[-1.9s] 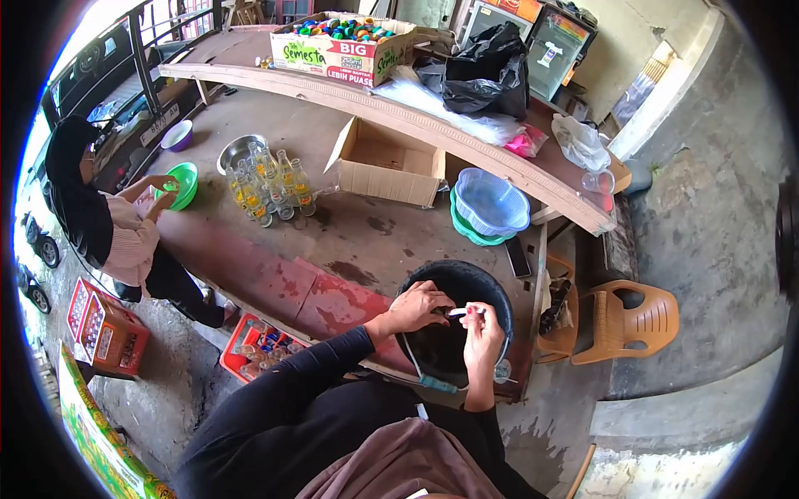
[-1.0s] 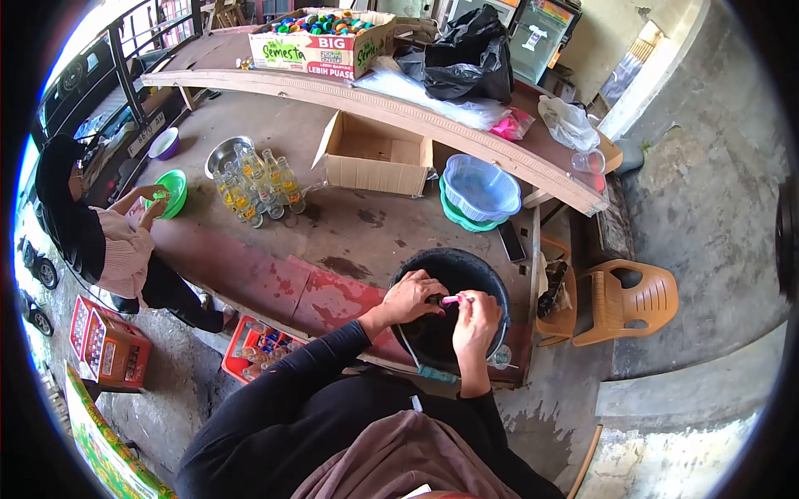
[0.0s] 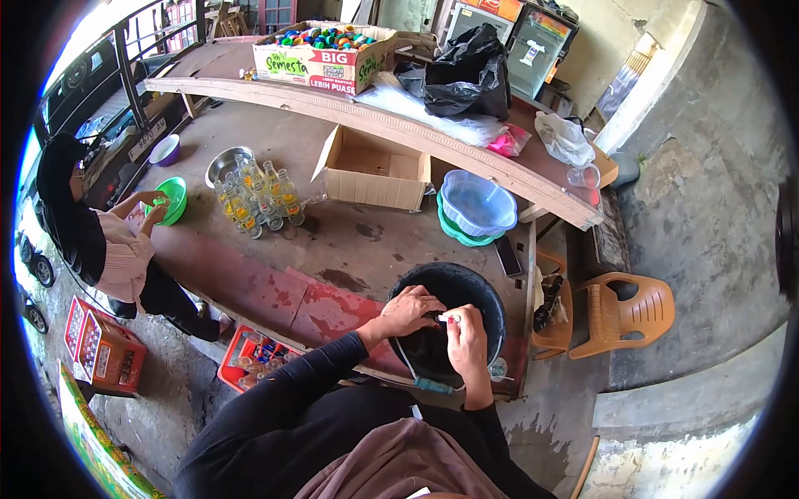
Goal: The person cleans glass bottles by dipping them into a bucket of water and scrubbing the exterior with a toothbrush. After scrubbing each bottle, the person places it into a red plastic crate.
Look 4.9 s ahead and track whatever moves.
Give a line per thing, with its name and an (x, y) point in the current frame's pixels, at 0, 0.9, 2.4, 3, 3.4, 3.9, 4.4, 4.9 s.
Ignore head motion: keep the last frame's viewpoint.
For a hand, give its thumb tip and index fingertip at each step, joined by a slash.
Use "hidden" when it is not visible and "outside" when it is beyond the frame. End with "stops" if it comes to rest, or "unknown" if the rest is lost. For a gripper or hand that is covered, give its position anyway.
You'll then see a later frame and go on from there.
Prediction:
pink and white toothbrush: (448, 318) (446, 317) (451, 315) (484, 322) (455, 326) (454, 320) (443, 316) (449, 315)
right hand: (449, 315)/(449, 313) (447, 317)/(446, 313) (460, 307)/(461, 308) (502, 322)/(501, 319) (467, 319)/(467, 317) (471, 314)/(473, 314) (449, 313)/(451, 310) (456, 313)/(456, 309)

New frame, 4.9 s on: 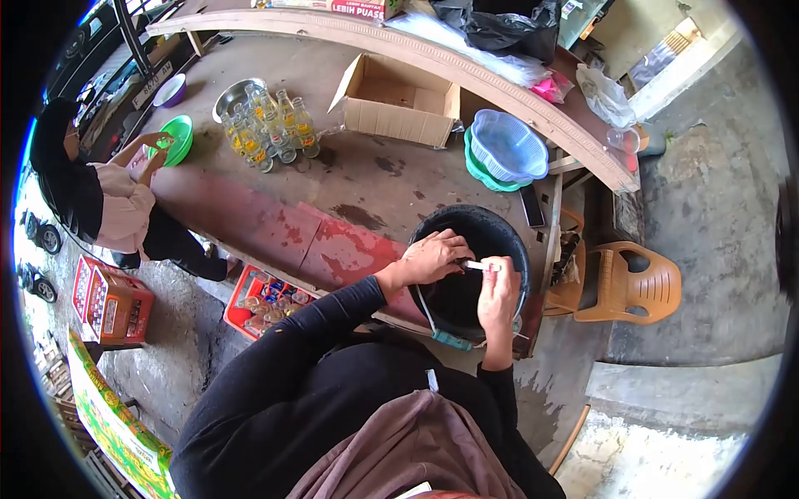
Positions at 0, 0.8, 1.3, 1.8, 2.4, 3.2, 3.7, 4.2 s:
right hand: (485, 264)/(485, 260) (492, 261)/(491, 258) (479, 264)/(477, 260) (476, 270)/(475, 266) (466, 272)/(465, 266) (471, 270)/(469, 264) (477, 267)/(473, 260) (476, 260)/(475, 256)

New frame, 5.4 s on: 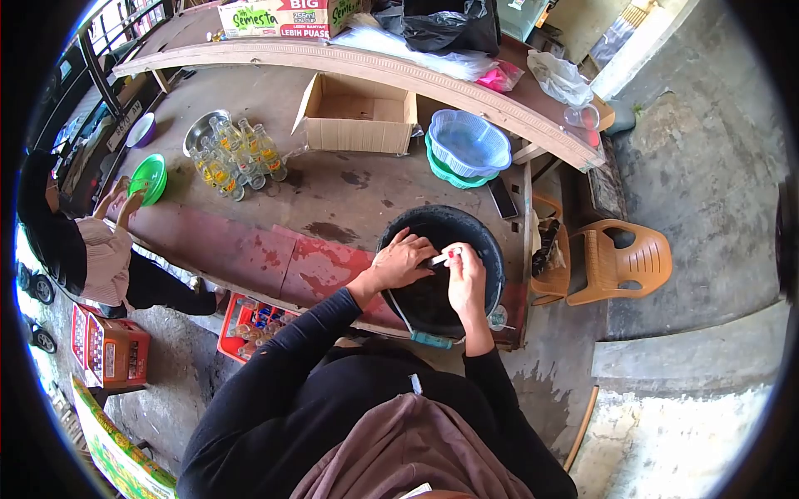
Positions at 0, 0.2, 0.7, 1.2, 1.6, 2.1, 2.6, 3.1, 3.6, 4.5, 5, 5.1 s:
pink and white toothbrush: (442, 258) (441, 260) (482, 252) (454, 266) (454, 260) (440, 260) (455, 255) (423, 268) (438, 275) (437, 282) (426, 279) (437, 287)
glass bottle with yellow label: (428, 263) (427, 263) (427, 257) (405, 256) (404, 262) (401, 266) (409, 272) (395, 268) (403, 261) (409, 261) stops
left hand: (429, 271)/(435, 249) (430, 270)/(436, 250) (429, 265)/(432, 247) (388, 270)/(383, 257) (391, 280)/(386, 269) (384, 293)/(382, 283) (373, 312)/(380, 301) (397, 271)/(392, 261) (402, 261)/(395, 249) (413, 255)/(396, 249) (408, 267)/(402, 253) (408, 270)/(406, 255)
right hand: (450, 254)/(447, 249) (449, 253)/(445, 250) (515, 248)/(511, 246) (460, 284)/(463, 283) (474, 275)/(475, 267) (461, 280)/(459, 272) (472, 274)/(468, 267) (447, 291)/(444, 282) (449, 286)/(449, 278) (442, 297)/(443, 288) (440, 303)/(440, 293) (449, 304)/(448, 296)

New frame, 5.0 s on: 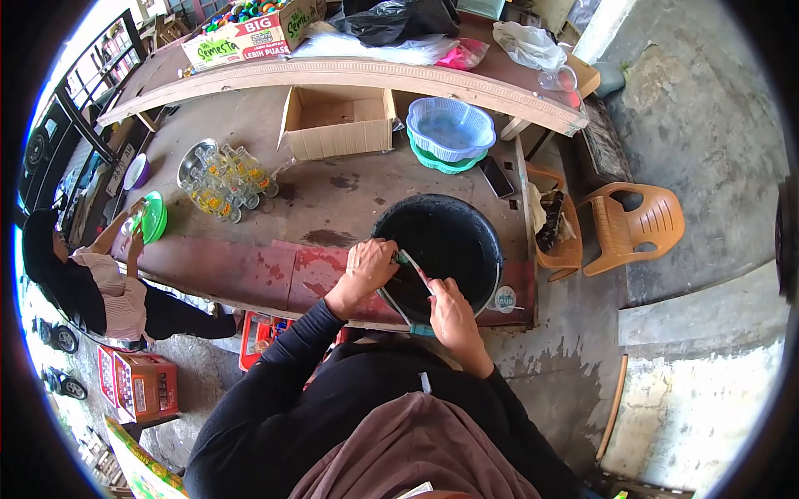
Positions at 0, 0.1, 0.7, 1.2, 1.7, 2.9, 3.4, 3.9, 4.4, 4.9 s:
pink and white toothbrush: (418, 271) (432, 277) (460, 256) (450, 262) (456, 251) (429, 246) (426, 254) (416, 260) (441, 253) (422, 271)
glass bottle with yellow label: (398, 261) (402, 259) (415, 249) (417, 252) (408, 256) (396, 256) (393, 258) (394, 265) (401, 268) (407, 282)
left hand: (400, 261)/(392, 248) (402, 264)/(397, 249) (414, 237)/(414, 228) (406, 251)/(410, 239) (392, 267)/(390, 249) (390, 268)/(378, 259) (386, 262)/(367, 261) (383, 286)/(386, 281) (379, 296)/(391, 284) (394, 298)/(394, 295)
right hand: (435, 293)/(435, 282) (447, 292)/(446, 284) (470, 279)/(471, 266) (463, 283)/(463, 270) (471, 272)/(465, 256) (447, 260)/(445, 253) (443, 268)/(441, 261) (440, 270)/(436, 264) (458, 258)/(455, 254) (446, 277)/(440, 269)

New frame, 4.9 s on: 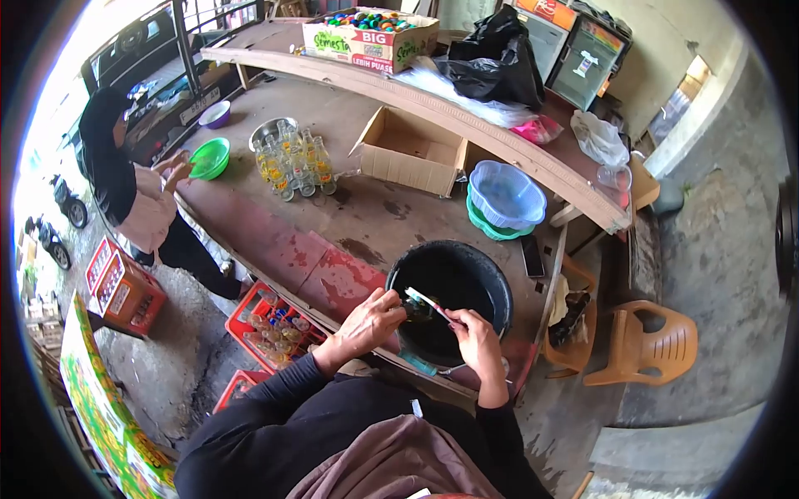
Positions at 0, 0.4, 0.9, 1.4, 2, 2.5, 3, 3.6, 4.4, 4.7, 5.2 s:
pink and white toothbrush: (433, 306) (439, 310) (436, 296) (454, 295) (453, 289) (428, 286) (460, 289) (440, 293) (430, 291) (438, 300) (437, 293)
glass bottle with yellow label: (416, 308) (411, 315) (407, 297) (415, 290) (407, 279) (413, 273) (405, 271) (407, 281) (411, 281) stops
left hand: (398, 317)/(400, 315) (401, 320)/(408, 310) (383, 325)/(404, 311) (384, 316)/(401, 309) (369, 276)/(365, 267) (370, 272)/(361, 264) (377, 266)/(365, 259) (391, 266)/(375, 263) (418, 258)/(398, 252) (418, 276)/(419, 263) (408, 276)/(422, 270)
right hand: (453, 319)/(450, 310) (458, 321)/(455, 314) (456, 316)/(453, 305) (464, 308)/(463, 302) (459, 311)/(462, 302) (432, 319)/(437, 304) (469, 317)/(470, 303) (450, 320)/(451, 306) (438, 318)/(437, 303) (449, 318)/(447, 306) (448, 315)/(448, 303)

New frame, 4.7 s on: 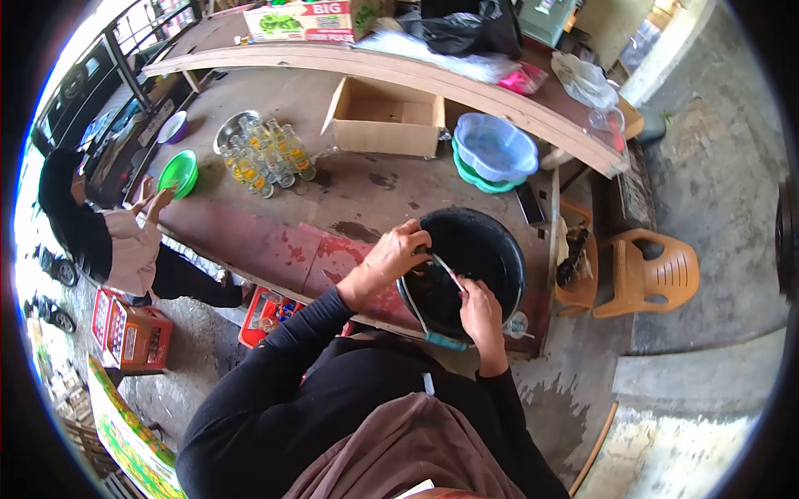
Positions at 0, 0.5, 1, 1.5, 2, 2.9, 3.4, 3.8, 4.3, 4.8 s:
pink and white toothbrush: (451, 273) (449, 267) (464, 282) (487, 264) (461, 265) (457, 247) (455, 244) (471, 245) (460, 252) (475, 250)
glass bottle with yellow label: (422, 264) (425, 261) (443, 254) (448, 265) (447, 268) (448, 260) stops
left hand: (427, 255)/(425, 241) (416, 255)/(430, 247) (444, 249)/(450, 232) (457, 267)/(460, 247) (455, 277)/(460, 256) (459, 268)/(454, 245) (457, 270)/(456, 244) (455, 273)/(455, 249) (453, 277)/(457, 246) (448, 269)/(456, 249)
right hand: (465, 289)/(461, 277) (464, 287)/(462, 276) (479, 291)/(474, 283) (516, 276)/(509, 265) (469, 255)/(476, 250) (461, 217)/(465, 226) (459, 214)/(462, 227) (490, 214)/(484, 227) (466, 233)/(465, 247) (493, 230)/(488, 235)

